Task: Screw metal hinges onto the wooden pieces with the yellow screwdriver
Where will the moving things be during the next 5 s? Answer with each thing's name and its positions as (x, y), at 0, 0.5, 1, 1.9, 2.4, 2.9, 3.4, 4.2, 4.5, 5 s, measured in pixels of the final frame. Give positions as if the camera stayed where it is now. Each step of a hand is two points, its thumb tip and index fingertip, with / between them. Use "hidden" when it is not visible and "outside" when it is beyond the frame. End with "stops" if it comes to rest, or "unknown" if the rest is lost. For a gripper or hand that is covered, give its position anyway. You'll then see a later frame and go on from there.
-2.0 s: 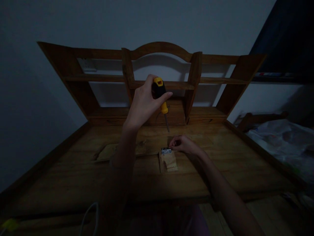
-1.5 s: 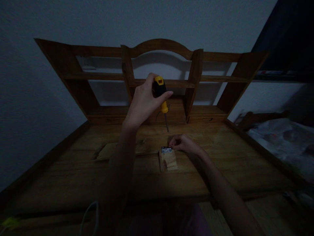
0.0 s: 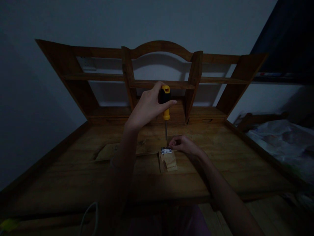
yellow and black screwdriver: (166, 108) (167, 110) (169, 111) (170, 116) (171, 117) (172, 116) (179, 116) (179, 114) (176, 116) (176, 115)
left hand: (176, 103)/(168, 91) (177, 105)/(171, 93) (179, 108)/(173, 97) (181, 114)/(175, 104) (181, 115)/(175, 105) (180, 114)/(176, 100) (190, 120)/(182, 106) (173, 151)/(172, 147) (172, 151)/(173, 144) (170, 147)/(170, 146)
right hand: (170, 148)/(169, 147) (170, 148)/(170, 146) (171, 148)/(170, 148) (171, 145)/(170, 147) (171, 146)/(169, 147) (172, 142)/(172, 141) (177, 127)/(178, 114) (175, 117)/(177, 110) (173, 118)/(174, 111) (172, 118)/(173, 110)

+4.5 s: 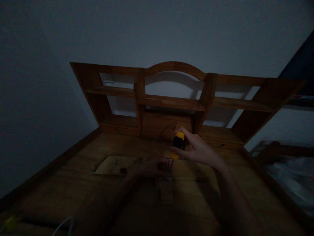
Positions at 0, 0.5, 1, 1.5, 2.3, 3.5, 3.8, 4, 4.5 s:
left hand: (169, 181)/(173, 171) (168, 174)/(170, 172) stops
right hand: (173, 149)/(175, 140) (172, 148)/(175, 138) (172, 150)/(174, 140) (172, 151)/(173, 141) (171, 147)/(170, 138) (171, 144)/(169, 135) stops

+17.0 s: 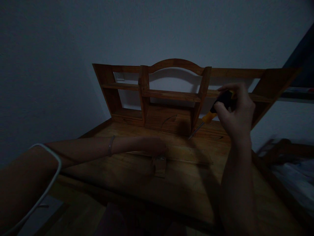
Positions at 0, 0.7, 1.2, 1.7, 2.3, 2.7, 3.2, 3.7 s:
yellow and black screwdriver: (214, 111) (214, 113) (216, 112) (219, 111) (199, 115) (175, 120) (158, 127) (154, 128)
right hand: (218, 105)/(219, 91) (218, 105)/(218, 92) (220, 104)/(222, 91) (223, 104)/(224, 91) (203, 108)/(201, 96) (177, 117)/(173, 109) (158, 125)/(155, 115) (154, 127)/(151, 117)

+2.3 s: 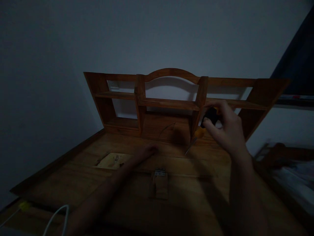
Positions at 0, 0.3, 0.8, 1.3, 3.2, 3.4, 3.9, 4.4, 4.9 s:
yellow and black screwdriver: (204, 127) (178, 133) (159, 142) (154, 143) stops
right hand: (208, 119)/(205, 108) (179, 130)/(175, 120) (159, 140)/(156, 128) (154, 141)/(151, 130) (153, 143)/(152, 130) (156, 143)/(149, 128) (156, 141)/(149, 129) (155, 143)/(149, 130) (156, 145)/(147, 131)

